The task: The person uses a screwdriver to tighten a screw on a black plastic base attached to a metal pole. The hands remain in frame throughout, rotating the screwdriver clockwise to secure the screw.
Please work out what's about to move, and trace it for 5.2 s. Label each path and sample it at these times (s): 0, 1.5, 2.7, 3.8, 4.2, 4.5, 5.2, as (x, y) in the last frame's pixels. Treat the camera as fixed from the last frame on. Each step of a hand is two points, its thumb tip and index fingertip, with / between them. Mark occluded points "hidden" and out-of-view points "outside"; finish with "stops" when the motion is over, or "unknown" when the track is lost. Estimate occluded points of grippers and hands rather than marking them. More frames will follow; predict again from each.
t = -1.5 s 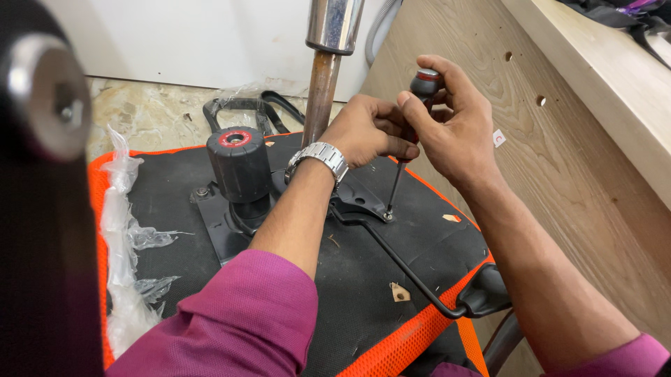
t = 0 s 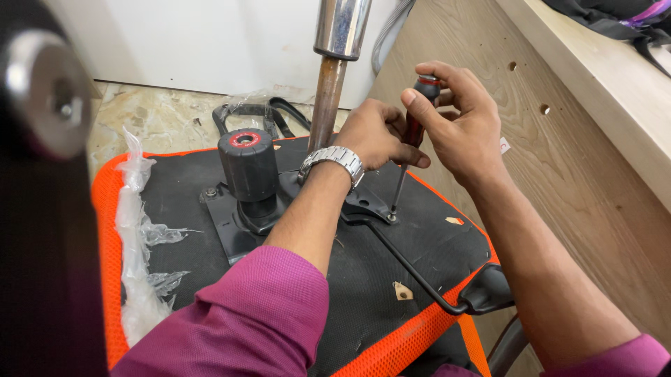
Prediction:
left hand: (427, 167)/(407, 146) (421, 165)/(411, 152) (426, 173)/(402, 148) (416, 159)/(410, 141) (416, 159)/(412, 138) (410, 153)/(404, 134) (415, 150)/(413, 137)
right hand: (408, 97)/(419, 69) (412, 106)/(419, 68) (403, 108)/(417, 77) (413, 109)/(429, 61) (397, 114)/(417, 76) (406, 114)/(421, 67) (406, 116)/(414, 72)

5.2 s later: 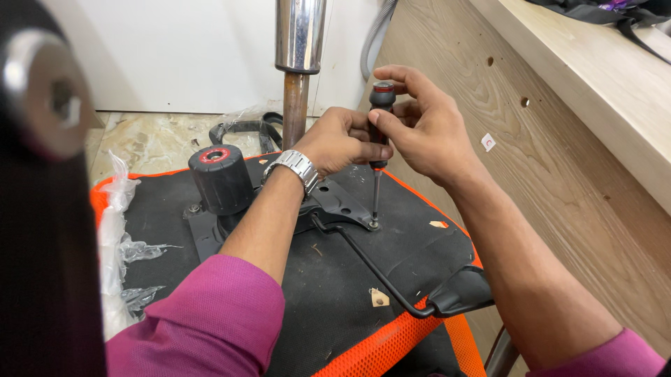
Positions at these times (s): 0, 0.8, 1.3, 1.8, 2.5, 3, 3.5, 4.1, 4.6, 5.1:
left hand: (390, 152)/(390, 139) (393, 167)/(382, 150) (394, 164)/(382, 144) (396, 171)/(368, 153) (398, 173)/(378, 153) (395, 167)/(388, 156) (396, 174)/(386, 154) (388, 176)/(382, 152) (391, 162)/(393, 144) (392, 162)/(395, 148)

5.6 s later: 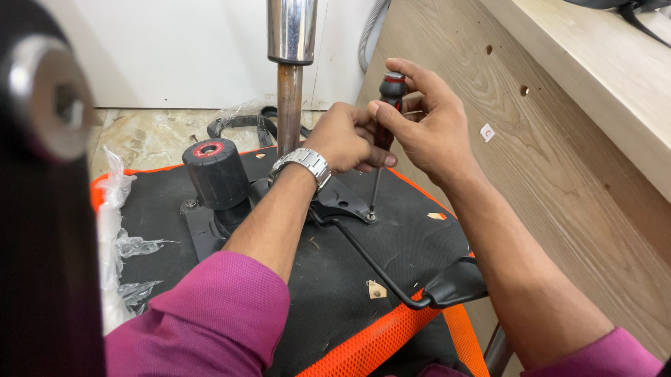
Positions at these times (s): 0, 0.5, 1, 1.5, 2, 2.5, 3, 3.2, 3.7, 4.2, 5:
right hand: (375, 108)/(391, 63) (385, 103)/(387, 63) (376, 105)/(390, 62) (368, 104)/(388, 69) (378, 113)/(386, 66) (377, 110)/(381, 71) (374, 100)/(385, 69) (381, 104)/(380, 72) (369, 106)/(382, 66) (371, 102)/(382, 63) (368, 107)/(385, 67)

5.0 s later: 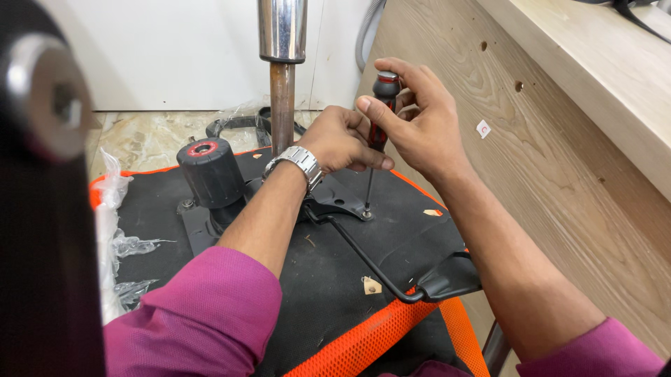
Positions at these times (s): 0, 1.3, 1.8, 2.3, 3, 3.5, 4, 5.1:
left hand: (387, 164)/(375, 146) (385, 149)/(384, 137) (374, 138)/(379, 113) (388, 151)/(378, 132) (391, 159)/(372, 144) (395, 158)/(367, 139) (385, 155)/(375, 136) (393, 159)/(376, 144)
right hand: (362, 105)/(378, 66) (369, 108)/(378, 70) (381, 100)/(391, 59) (369, 107)/(381, 61) (368, 104)/(381, 68) (370, 96)/(384, 70) (366, 104)/(375, 60) (369, 109)/(390, 55)

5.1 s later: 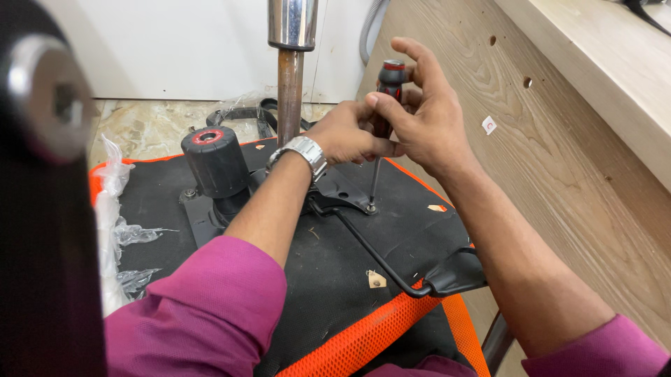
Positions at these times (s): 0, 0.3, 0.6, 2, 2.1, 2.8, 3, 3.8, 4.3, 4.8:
red and black screwdriver: (383, 125) (389, 125) (392, 126) (383, 125) (376, 124) (382, 125) (382, 125) (386, 128) (405, 113) (423, 128)
left hand: (399, 154)/(381, 139) (392, 145)/(386, 135) (400, 159)/(373, 142) (404, 161)/(386, 135) (398, 163)/(391, 138) (392, 161)/(391, 138) (389, 158)/(393, 138) (372, 206)/(362, 199) (363, 206)/(367, 193) (360, 177)/(364, 177)
right hand: (376, 102)/(399, 47) (383, 89)/(398, 55) (379, 101)/(397, 63) (368, 110)/(385, 55) (370, 109)/(381, 53) (376, 101)/(399, 43) (377, 100)/(390, 49) (381, 109)/(393, 78) (405, 86)/(445, 31) (446, 96)/(478, 77)

